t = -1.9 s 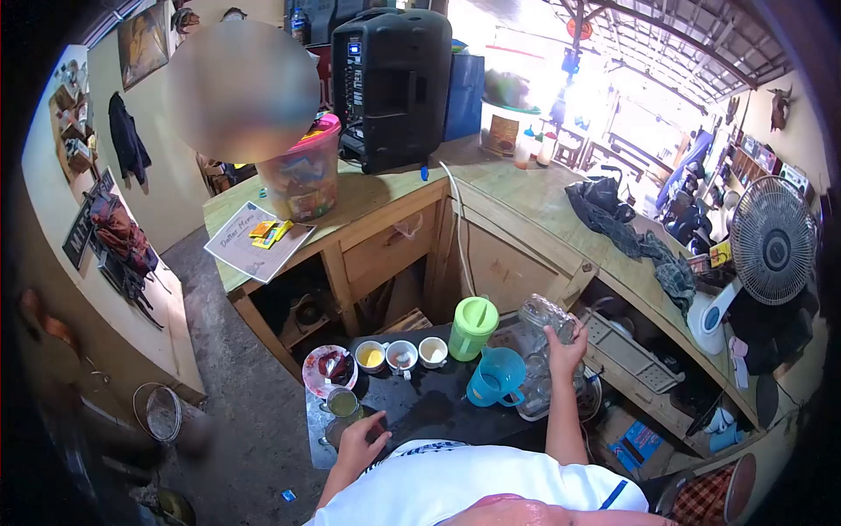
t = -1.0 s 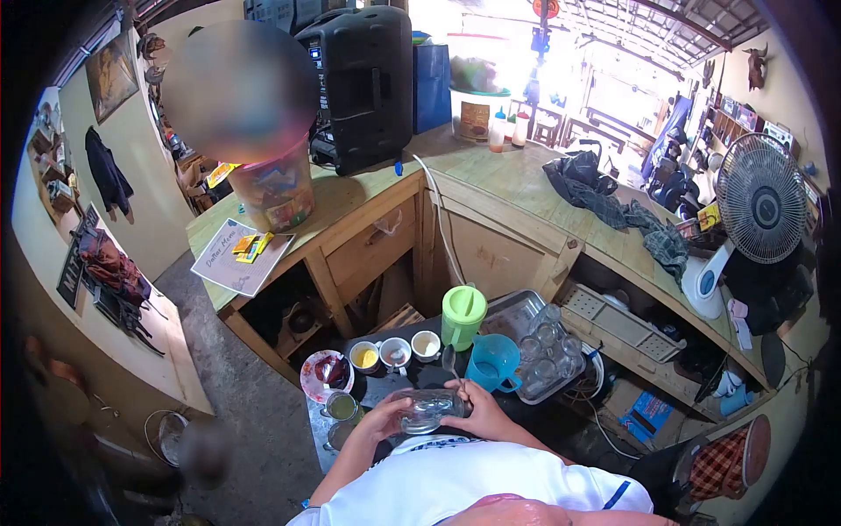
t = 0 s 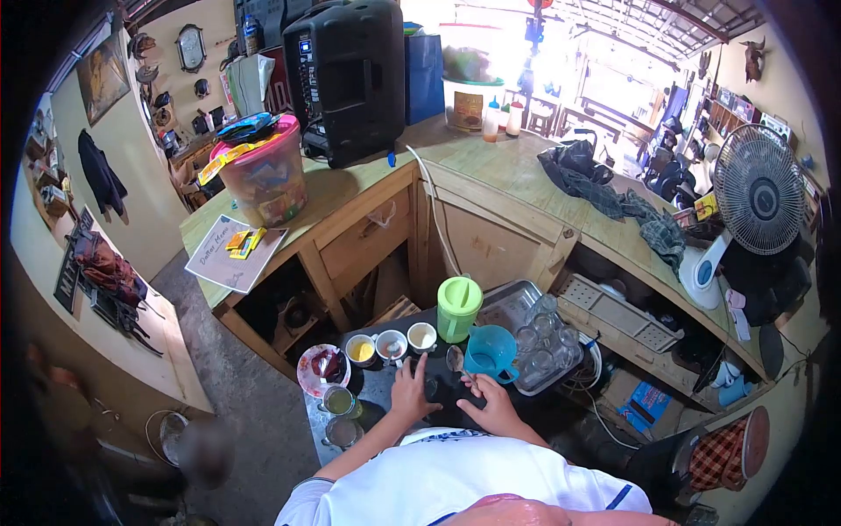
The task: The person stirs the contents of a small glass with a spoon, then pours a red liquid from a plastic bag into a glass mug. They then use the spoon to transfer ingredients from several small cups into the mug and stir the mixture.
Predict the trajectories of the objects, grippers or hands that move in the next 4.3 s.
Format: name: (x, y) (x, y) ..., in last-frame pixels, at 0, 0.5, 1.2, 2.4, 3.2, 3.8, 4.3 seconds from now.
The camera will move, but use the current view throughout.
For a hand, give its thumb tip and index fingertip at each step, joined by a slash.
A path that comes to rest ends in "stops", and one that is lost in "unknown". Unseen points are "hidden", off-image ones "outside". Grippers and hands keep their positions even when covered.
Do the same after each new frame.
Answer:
metal spoon: (463, 372) (476, 365) (473, 375) (461, 374) (467, 384) (434, 378) (433, 378)
plastic bag of red syrup: (327, 367) (327, 367) (329, 361) (320, 359) (345, 365) (386, 381) (397, 383)
left hand: (437, 403)/(425, 356) (316, 369)/(294, 351) (333, 376)/(320, 350) (309, 353)/(312, 337) (345, 360)/(343, 343) (405, 395)/(380, 367) (408, 393)/(389, 367)
right hand: (460, 403)/(469, 389) (473, 384)/(491, 385) (477, 391)/(494, 390) (462, 392)/(483, 392) (458, 396)/(481, 398) (437, 399)/(455, 403) (436, 401)/(454, 405)

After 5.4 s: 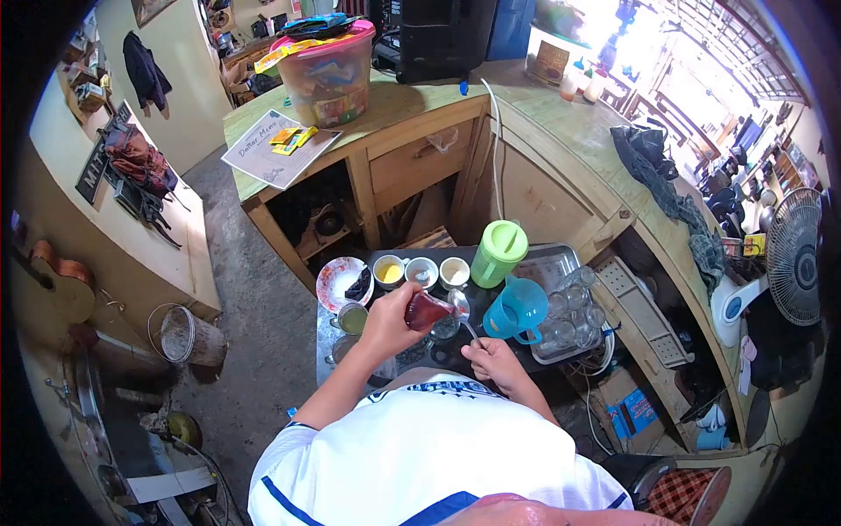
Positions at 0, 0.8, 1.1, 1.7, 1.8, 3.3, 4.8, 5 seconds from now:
clear glass mug: (444, 333) (444, 333) (444, 333) (444, 333) (444, 333) (444, 333) (446, 302) (449, 298)
metal spoon: (468, 325) (471, 324) (470, 323) (465, 328) (466, 328) (471, 326) (509, 308) (501, 305)
plastic bag of red syrup: (424, 310) (424, 307) (425, 309) (422, 299) (421, 299) (381, 278) (346, 277) (346, 277)
left hand: (431, 325)/(421, 291) (429, 321)/(420, 288) (428, 323)/(421, 289) (426, 313)/(418, 281) (425, 312)/(417, 280) (390, 285)/(381, 264) (450, 327)/(431, 327) (453, 328)/(437, 330)
right hand: (462, 349)/(483, 356) (465, 345)/(485, 354) (465, 345)/(484, 354) (460, 350)/(482, 358) (461, 348)/(482, 357) (467, 350)/(482, 357) (534, 311)/(538, 308) (531, 302)/(531, 298)

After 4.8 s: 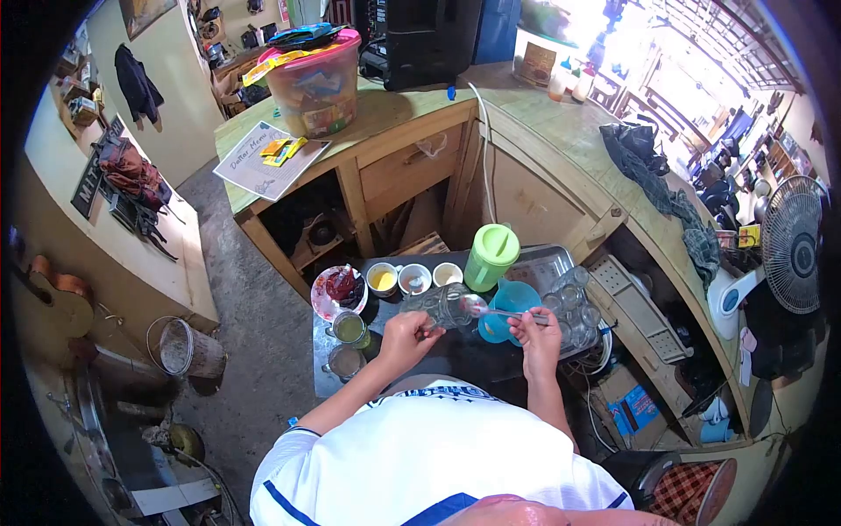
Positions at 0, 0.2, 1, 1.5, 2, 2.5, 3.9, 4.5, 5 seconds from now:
clear glass mug: (438, 308) (439, 305) (430, 305) (434, 309) (434, 309) (431, 308) (455, 318) (441, 332) (434, 319)
metal spoon: (501, 312) (493, 309) (484, 310) (480, 309) (467, 313) (478, 311) (467, 290) (485, 288) (446, 316)
left hand: (442, 332)/(424, 333) (445, 333)/(429, 336) (439, 335)/(426, 334) (442, 340)/(431, 338) (441, 338)/(432, 337) (439, 337)/(424, 338) (429, 323)/(412, 328) (408, 289)/(402, 316) (394, 287)/(403, 304)
right hand: (526, 314)/(530, 310) (522, 305)/(523, 301) (517, 301)/(502, 301) (513, 297)/(501, 301) (498, 300)/(487, 306) (512, 290)/(496, 300) (485, 291)/(479, 283) (484, 300)/(479, 295) (464, 315)/(459, 314)

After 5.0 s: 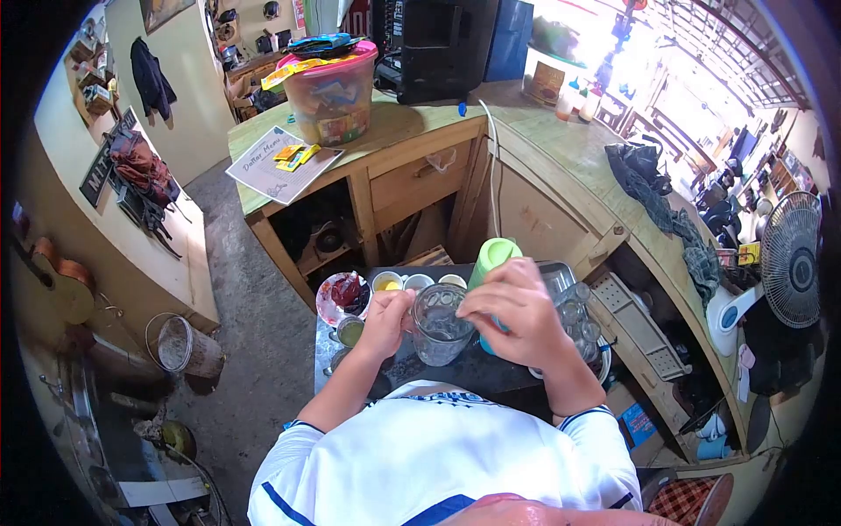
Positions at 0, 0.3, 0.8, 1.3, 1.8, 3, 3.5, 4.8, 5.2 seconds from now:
clear glass mug: (442, 323) (445, 323) (448, 311) (446, 308) (438, 297) (440, 285) (449, 299) (467, 344) (469, 348)
metal spoon: (455, 318) (472, 305) (468, 304) (464, 304) (470, 309) (471, 304) (472, 319) (522, 311) (485, 332)
left hand: (402, 293)/(411, 310) (410, 290)/(408, 317) (423, 315)/(404, 324) (441, 337)/(411, 334) (437, 332)/(421, 332) (441, 326)/(437, 324) (450, 332)/(433, 334) (444, 363)/(410, 346) (448, 368)/(412, 352)
right hand: (472, 319)/(467, 317) (488, 314)/(488, 308) (477, 309)/(471, 305) (477, 303)/(478, 302) (489, 322)/(498, 313) (517, 303)/(482, 308) (495, 322)/(490, 325) (535, 320)/(535, 310) (509, 325)/(508, 324)

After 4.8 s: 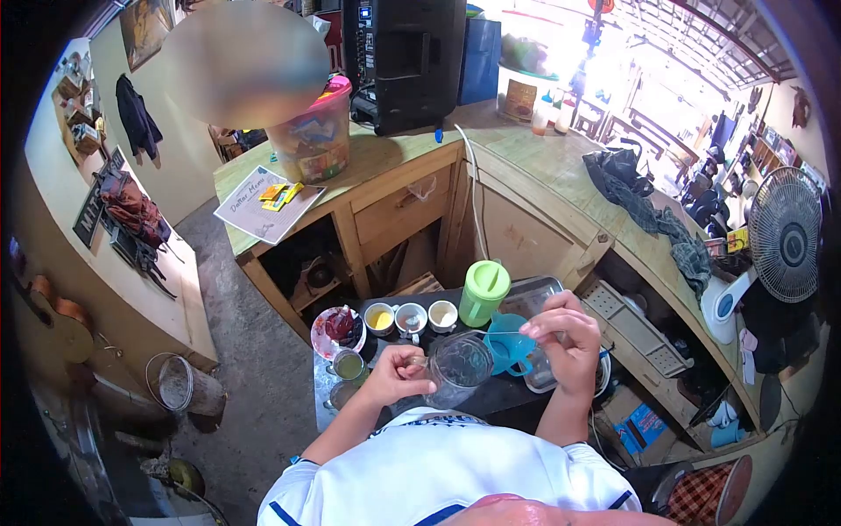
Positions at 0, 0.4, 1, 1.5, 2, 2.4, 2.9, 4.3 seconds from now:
clear glass mug: (456, 368) (458, 371) (450, 357) (447, 338) (441, 337) (446, 340) (443, 341) (464, 362)
metal spoon: (503, 333) (469, 355) (476, 362) (487, 357) (502, 351) (478, 346) hidden (522, 343)
left hand: (435, 388)/(400, 374) (439, 392)/(403, 380) (441, 381)/(407, 377) (444, 369)/(417, 372) (443, 368)/(417, 374) (446, 369)/(421, 376) (444, 370)/(423, 375) (448, 384)/(414, 383)
right hand: (517, 340)/(515, 330) (492, 347)/(491, 346) (486, 361)/(488, 358) (527, 352)/(506, 355) (565, 322)/(534, 319) (518, 325)/(500, 347) (526, 315)/(509, 324) (526, 341)/(527, 333)

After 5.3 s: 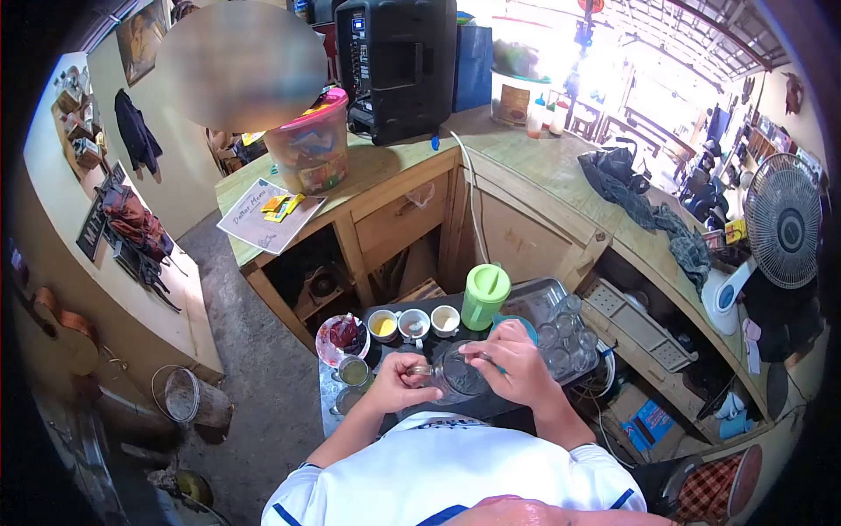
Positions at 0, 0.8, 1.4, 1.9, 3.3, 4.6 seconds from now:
clear glass mug: (459, 372) (444, 335) (449, 333) (440, 323) (456, 328) (461, 364)
metal spoon: (467, 356) (480, 370) (474, 349) (484, 338) (479, 326) (465, 360)
left hand: (442, 394)/(404, 384) (431, 368)/(400, 369) (448, 369)/(421, 374) (443, 359)/(424, 367) (457, 361)/(431, 364) (438, 384)/(403, 366)
right hand: (480, 359)/(478, 353) (483, 389)/(487, 374) (515, 350)/(500, 350) (530, 323)/(500, 332) (497, 332)/(495, 328) (484, 359)/(477, 352)

